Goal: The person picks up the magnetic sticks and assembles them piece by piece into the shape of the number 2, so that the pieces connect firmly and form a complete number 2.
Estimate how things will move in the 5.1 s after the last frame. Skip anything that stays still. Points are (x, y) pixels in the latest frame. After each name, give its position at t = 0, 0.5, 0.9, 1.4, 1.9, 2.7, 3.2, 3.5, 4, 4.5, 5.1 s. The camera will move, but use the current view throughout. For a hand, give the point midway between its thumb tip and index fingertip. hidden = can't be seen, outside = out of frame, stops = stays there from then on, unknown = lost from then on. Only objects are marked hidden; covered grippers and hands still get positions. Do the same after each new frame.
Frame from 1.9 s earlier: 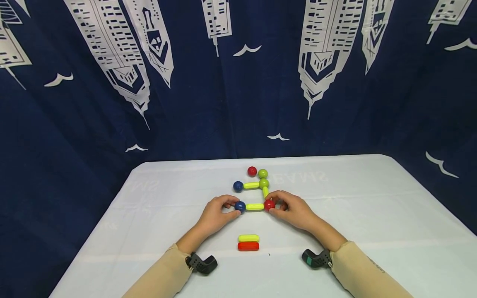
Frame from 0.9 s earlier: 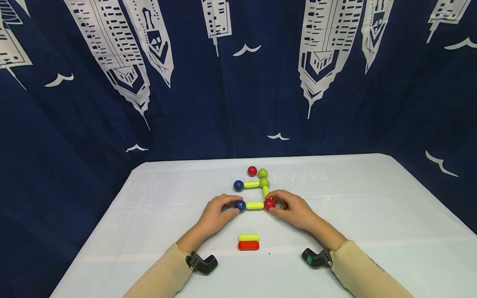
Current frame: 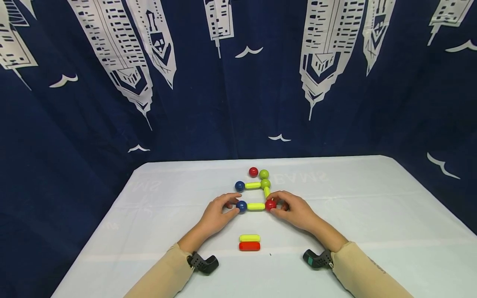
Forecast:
yellow magnetic stick: (250, 238) (250, 238) (250, 238) (249, 235) (237, 219) (232, 215) (233, 215) (234, 215) (235, 214) (239, 215) (242, 217)
left hand: (245, 202) (247, 221) (254, 235) (253, 234) (239, 222) (234, 218) (239, 215) (241, 212) (241, 214) (245, 218) (248, 221)

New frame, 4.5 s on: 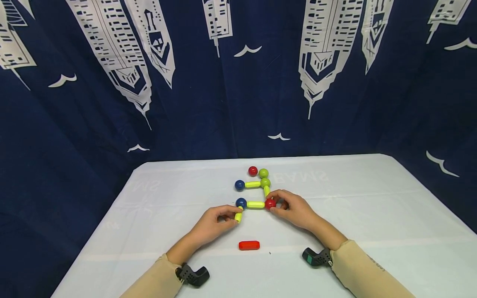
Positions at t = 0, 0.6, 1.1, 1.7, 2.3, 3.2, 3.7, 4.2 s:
left hand: (245, 217) (247, 220) (248, 222) (248, 222) (248, 223) (238, 201) (246, 171) (256, 166)

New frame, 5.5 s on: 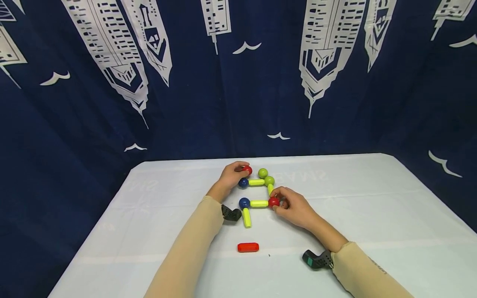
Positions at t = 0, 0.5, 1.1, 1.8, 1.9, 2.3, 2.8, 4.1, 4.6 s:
red magnetic ball: (247, 171) (236, 175) (232, 205) (241, 229) (242, 230) (245, 229) stops
left hand: (254, 168) (241, 172) (237, 203) (250, 229) (252, 230) (254, 229) (250, 219) (249, 200) (249, 201)

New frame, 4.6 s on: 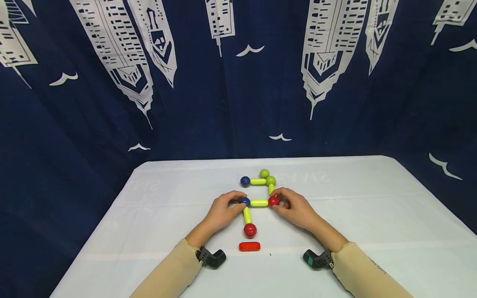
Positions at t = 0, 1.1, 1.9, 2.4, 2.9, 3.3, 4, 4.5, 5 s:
red magnetic stick: (250, 247) (250, 247) (250, 247) (250, 247) (250, 247) (250, 247) (251, 247) (257, 230) (266, 225)

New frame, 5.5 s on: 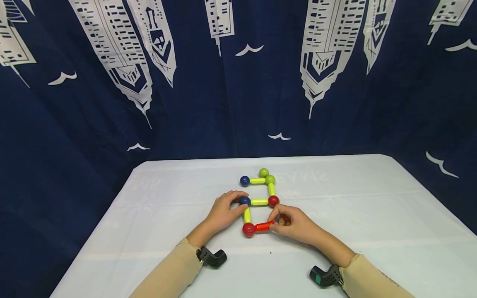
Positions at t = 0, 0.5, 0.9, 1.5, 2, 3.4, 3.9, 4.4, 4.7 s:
green magnetic ball: (264, 173) (264, 173) (264, 173) (264, 173) (264, 173) (264, 172) (265, 165) (267, 183) (276, 207)
left hand: (253, 200) (256, 210) (256, 210) unknown
right hand: (275, 225) (275, 225) (275, 220) (275, 225) (278, 213) (268, 172) (269, 165) (271, 181) (279, 205)

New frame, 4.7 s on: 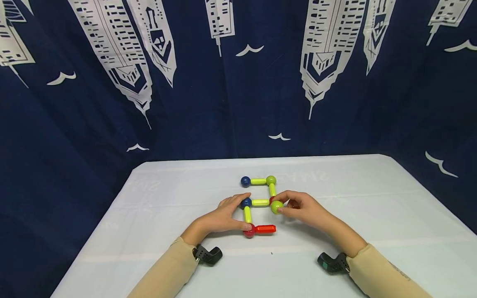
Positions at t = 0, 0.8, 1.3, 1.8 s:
green magnetic ball: (277, 207) (281, 225) stops
right hand: (280, 205) (285, 225) stops

